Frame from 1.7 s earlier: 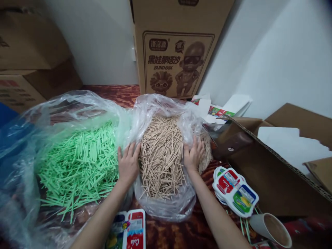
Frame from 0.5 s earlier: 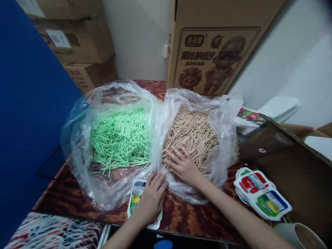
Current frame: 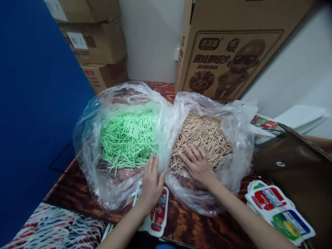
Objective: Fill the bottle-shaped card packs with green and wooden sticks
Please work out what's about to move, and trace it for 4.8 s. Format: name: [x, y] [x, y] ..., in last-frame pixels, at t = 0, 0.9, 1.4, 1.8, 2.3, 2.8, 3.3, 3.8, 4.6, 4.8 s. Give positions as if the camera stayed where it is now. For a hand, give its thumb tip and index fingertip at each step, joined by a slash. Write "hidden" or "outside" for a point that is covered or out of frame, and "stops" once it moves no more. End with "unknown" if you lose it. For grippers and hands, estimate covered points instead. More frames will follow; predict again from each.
bottle-shaped cola and lime pack: [153, 211] [153, 211] [151, 215] [163, 185] [161, 195] [157, 194] [157, 192] [155, 184] [147, 207] [136, 211]
left hand: [164, 174]/[161, 160] [147, 187]/[150, 177] [144, 184]/[148, 175] [146, 194]/[152, 188] [144, 172]/[149, 168] [150, 182]/[147, 188] [147, 182]/[146, 188] [143, 183]/[147, 179] [134, 189]/[133, 200] [123, 194]/[124, 203]
right hand: [183, 164]/[178, 153] [159, 181]/[158, 179] [160, 204]/[161, 207] [172, 186]/[173, 187] [168, 193]/[169, 195] [167, 194]/[167, 195] [174, 186]/[173, 185] [162, 176]/[161, 179] [147, 170]/[147, 180] [132, 166]/[131, 170]

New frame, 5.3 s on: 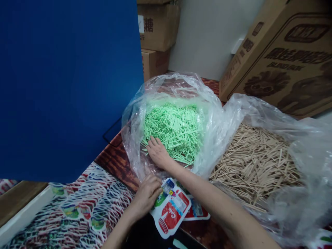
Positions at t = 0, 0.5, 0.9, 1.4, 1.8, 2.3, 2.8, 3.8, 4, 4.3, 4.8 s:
bottle-shaped cola and lime pack: [169, 207] [169, 208] [170, 210] [170, 209] [170, 205] [168, 193] [166, 186] [167, 170] [166, 177] [165, 173] [178, 187]
small bunch of green sticks: hidden hidden hidden hidden [174, 159] [181, 160] [180, 164] [190, 171] [192, 172] [193, 173] [197, 174]
left hand: [164, 188]/[163, 194] [162, 189]/[162, 197] [163, 190]/[163, 197] [164, 189]/[164, 197] [164, 184]/[164, 190] [164, 175]/[162, 182] [165, 169]/[163, 174] [159, 159]/[156, 161] [159, 162]/[158, 159] [158, 162]/[155, 159] [166, 175]/[167, 178]
right hand: [149, 151]/[148, 149] [170, 142]/[169, 146] [163, 155]/[164, 154] [170, 152]/[174, 156] [171, 158]/[175, 162] [175, 162]/[173, 164] [177, 163]/[174, 166] [185, 170]/[180, 173] [187, 171]/[181, 174] [188, 171]/[182, 173] [192, 170]/[187, 174]

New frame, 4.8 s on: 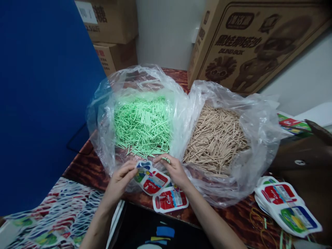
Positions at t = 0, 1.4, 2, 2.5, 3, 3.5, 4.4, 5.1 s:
bottle-shaped cola and lime pack: [150, 178] [178, 195] [188, 193] [222, 223] [256, 237] [197, 202] [202, 201] [211, 179]
small bunch of wooden sticks: hidden hidden hidden hidden hidden hidden [230, 152] [239, 148]
left hand: [137, 170]/[139, 172] [175, 200]/[173, 192] [194, 193]/[189, 189] [226, 220]/[223, 217] [265, 244]/[262, 236] [204, 198]/[202, 196] [192, 199]/[205, 197] [213, 175]/[216, 170]
right hand: [161, 159]/[158, 163] [187, 187]/[177, 179] [192, 178]/[198, 192] [325, 131]/[298, 129] [329, 131]/[286, 124] [224, 149]/[223, 152] [225, 143]/[229, 145] [238, 140]/[239, 144]

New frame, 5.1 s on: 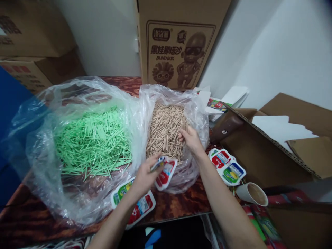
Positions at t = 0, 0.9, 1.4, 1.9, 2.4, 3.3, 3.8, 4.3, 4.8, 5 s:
bottle-shaped cola and lime pack: [164, 170] [124, 179] [123, 184] [123, 185] [125, 185] [134, 186] stops
small bunch of wooden sticks: [182, 136] [174, 141] [161, 170] [161, 173] [161, 173] [161, 173] [161, 172] stops
left hand: [164, 166]/[167, 161] [128, 176]/[127, 172] [128, 180]/[126, 175] [128, 182]/[126, 178] [129, 181]/[127, 179] [136, 184]/[136, 184] [133, 185]/[134, 186] [135, 185]/[135, 189] stops
right hand: [180, 129]/[181, 132] [172, 141]/[171, 143] [158, 172]/[156, 172] [158, 173]/[153, 175] [158, 173]/[154, 175] [157, 173]/[154, 175] stops

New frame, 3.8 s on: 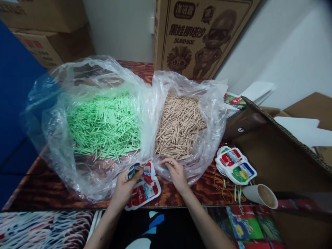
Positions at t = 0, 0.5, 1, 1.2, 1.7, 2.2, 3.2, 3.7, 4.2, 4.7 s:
bottle-shaped cola and lime pack: [141, 173] [143, 174] [142, 175] [143, 175] [146, 174] [146, 174] [128, 176] [112, 181] [63, 178] [62, 172]
small bunch of wooden sticks: [170, 163] [171, 161] [169, 161] [169, 161] [167, 158] [154, 152] hidden hidden hidden hidden
left hand: [143, 172]/[142, 172] [145, 172]/[143, 175] [144, 173]/[142, 177] [145, 173]/[143, 176] [146, 173]/[146, 174] [146, 172]/[147, 174] [127, 172]/[129, 174] [108, 180]/[111, 181] [52, 178]/[56, 176] [52, 172]/[58, 168]
right hand: [166, 163]/[161, 164] [166, 160]/[161, 162] [165, 161]/[160, 163] [165, 161]/[161, 163] [168, 150]/[166, 151] [154, 142]/[153, 145] [132, 172]/[129, 177] [118, 166]/[114, 161] [115, 148]/[120, 148] [114, 153]/[114, 150]

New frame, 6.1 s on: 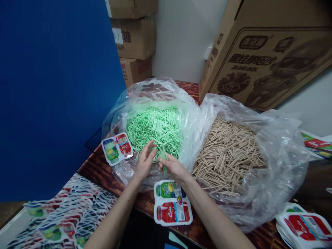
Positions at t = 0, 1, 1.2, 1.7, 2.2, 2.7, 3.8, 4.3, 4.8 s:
bottle-shaped cola and lime pack: [172, 203] [172, 203] [172, 203] [176, 206] [175, 204] [170, 196] [164, 189] [152, 171] [155, 168]
small bunch of green sticks: [163, 160] hidden hidden [167, 162] [174, 171] [183, 169] [189, 174] [193, 170] [191, 166]
left hand: [156, 151]/[154, 142] [165, 186]/[168, 187] [169, 191]/[170, 182] [174, 195]/[174, 182] [173, 192]/[173, 183] [166, 182]/[170, 185] [158, 176]/[161, 175] [146, 160]/[147, 159] [151, 155]/[151, 156]
right hand: [158, 159]/[159, 161] [162, 160]/[159, 162] [160, 160]/[157, 160] [162, 164]/[160, 162] [169, 170]/[165, 174] [177, 168]/[172, 171] [184, 173]/[179, 176] [186, 169]/[182, 172] [185, 166]/[180, 170]

